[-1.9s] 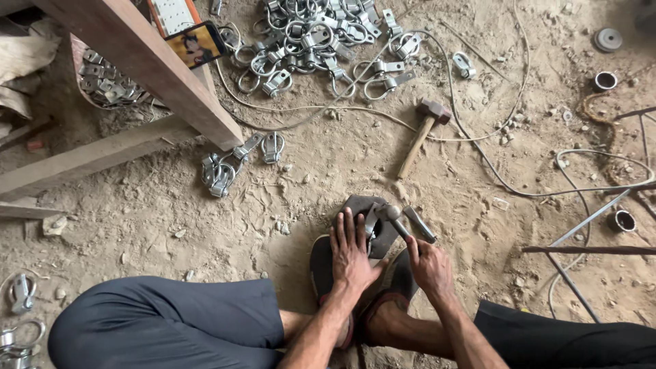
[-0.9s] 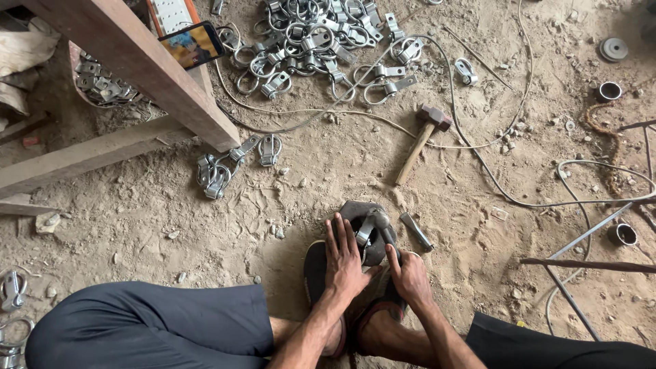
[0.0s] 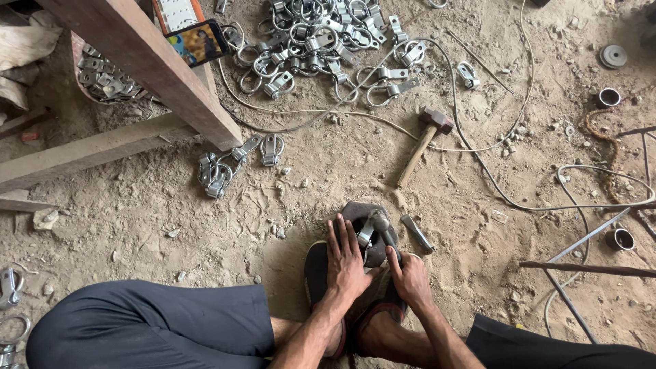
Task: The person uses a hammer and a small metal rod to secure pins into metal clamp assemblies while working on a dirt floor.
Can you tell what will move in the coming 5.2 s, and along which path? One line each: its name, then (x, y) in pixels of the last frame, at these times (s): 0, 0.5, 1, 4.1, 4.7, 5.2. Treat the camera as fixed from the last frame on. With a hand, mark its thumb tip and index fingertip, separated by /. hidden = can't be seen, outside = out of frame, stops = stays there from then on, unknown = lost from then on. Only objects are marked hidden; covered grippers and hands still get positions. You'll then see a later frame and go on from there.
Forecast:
small ball-peen hammer: (386, 235) (387, 236) (386, 236) hidden (407, 233) (398, 240)
metal ring clamp: (364, 237) (364, 237) (363, 237) (350, 243) (371, 246) (369, 246)
left hand: (383, 270)/(344, 222) (383, 270)/(344, 221) (383, 269)/(343, 221) (354, 266)/(326, 231) (387, 282)/(350, 233) (385, 281)/(347, 232)

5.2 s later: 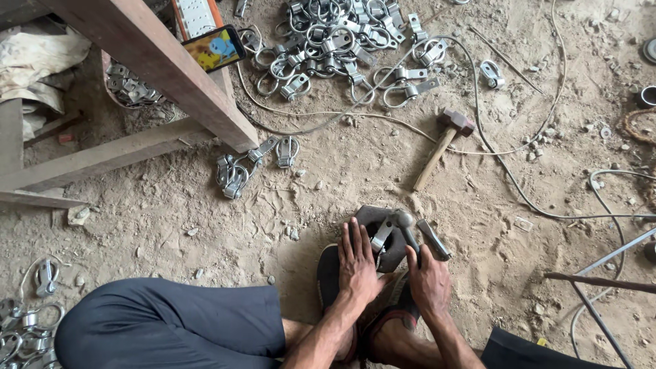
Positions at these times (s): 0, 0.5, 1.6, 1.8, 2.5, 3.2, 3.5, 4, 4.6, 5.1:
small ball-peen hammer: (410, 236) (403, 237) (445, 230) (422, 238) (425, 245) (439, 241) (412, 238) (421, 234) stops
metal ring clamp: (379, 240) (381, 240) (403, 237) (395, 240) (398, 245) (409, 245) (383, 244) (388, 239) (381, 238) (380, 240)
left hand: (395, 276)/(358, 225) (394, 275)/(360, 225) (413, 273)/(380, 224) (412, 274)/(380, 225) (419, 277)/(381, 227) (422, 279)/(390, 230) (402, 277)/(363, 227) (406, 275)/(368, 226) (396, 274)/(359, 223) (397, 275)/(360, 225)
right hand: (409, 250)/(418, 262) (400, 253)/(413, 252) (435, 247)/(436, 248) (421, 249)/(431, 262) (423, 255)/(430, 267) (435, 249)/(447, 268) (412, 246)/(418, 261) (419, 245)/(429, 260) (417, 244)/(429, 248) (423, 244)/(427, 265)

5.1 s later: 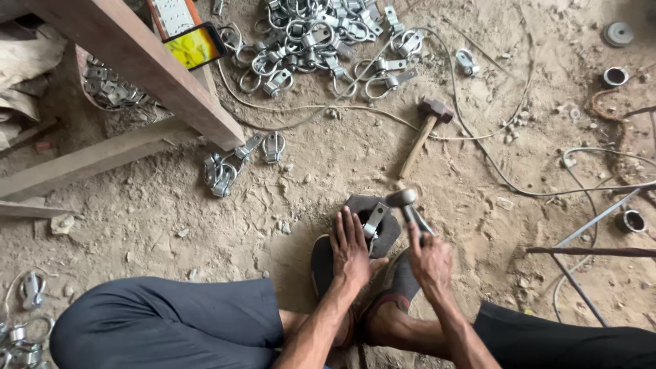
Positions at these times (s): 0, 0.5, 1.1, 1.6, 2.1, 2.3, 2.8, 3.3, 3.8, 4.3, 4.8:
small ball-peen hammer: (409, 213) (407, 219) (416, 213) (403, 216) (394, 221) stops
right hand: (414, 226)/(418, 247) (406, 230)/(415, 251) (422, 228)/(421, 245) (417, 227)/(417, 246) (403, 233)/(408, 244) (396, 236)/(403, 246) stops

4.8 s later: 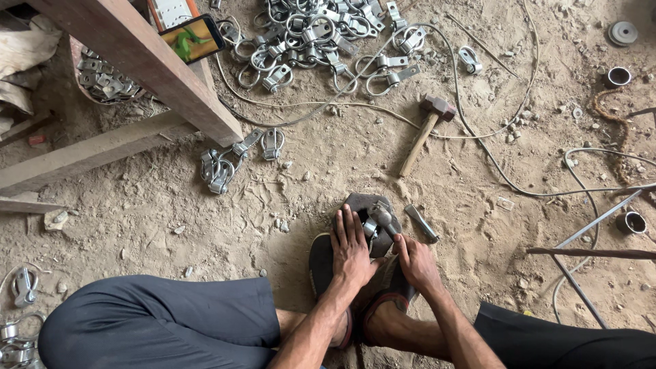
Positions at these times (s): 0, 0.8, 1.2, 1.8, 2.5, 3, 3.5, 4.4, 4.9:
small ball-peen hammer: (391, 229) (399, 225) (410, 211) (395, 219) (394, 217) (405, 211) (392, 222) (402, 216) (394, 214)
right hand: (398, 236)/(397, 251) (406, 233)/(405, 254) (415, 224)/(413, 246) (402, 227)/(406, 242) (407, 227)/(402, 247) (412, 227)/(406, 245) (401, 234)/(407, 251) (418, 225)/(412, 246) (404, 225)/(407, 246)

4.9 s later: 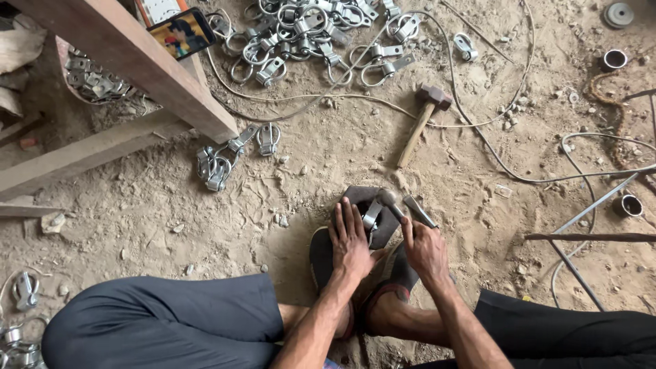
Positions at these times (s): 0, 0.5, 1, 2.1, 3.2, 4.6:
small ball-peen hammer: (396, 210) (396, 208) (409, 204) (403, 210) (413, 214) (410, 212)
right hand: (405, 221)/(409, 241) (412, 217)/(410, 238) (415, 219)/(413, 239) (413, 218)/(413, 244) (420, 218)/(421, 234) (418, 226)/(418, 241)

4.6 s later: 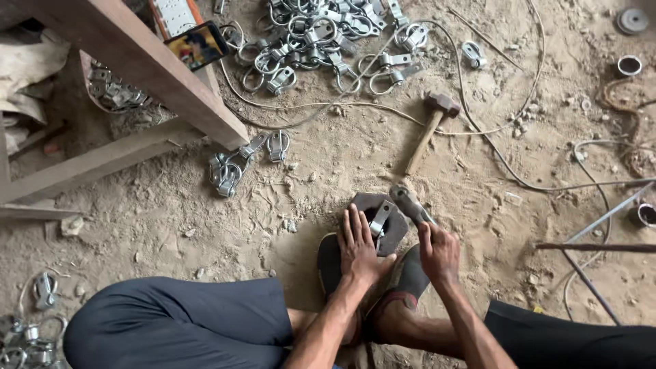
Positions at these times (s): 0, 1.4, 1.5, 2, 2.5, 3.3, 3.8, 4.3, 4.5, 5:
small ball-peen hammer: (414, 211) (398, 216) (399, 216) (399, 217) (405, 213) (406, 211) (401, 211) (408, 196) (406, 197) (413, 198)
left hand: (396, 255)/(358, 210) (396, 255)/(358, 209) (396, 255)/(359, 209) (396, 255)/(359, 209) (398, 255)/(360, 209) (395, 253)/(354, 208) (393, 248)/(353, 208) (376, 238)/(362, 214) (366, 228)/(359, 214) (378, 237)/(352, 210)
right hand: (422, 225)/(423, 240) (407, 227)/(413, 253) (408, 226)/(412, 252) (408, 227)/(413, 254) (417, 220)/(419, 245) (417, 218)/(420, 247) (411, 219)/(414, 242) (421, 208)/(417, 235) (419, 208)/(417, 235) (425, 211)/(420, 237)

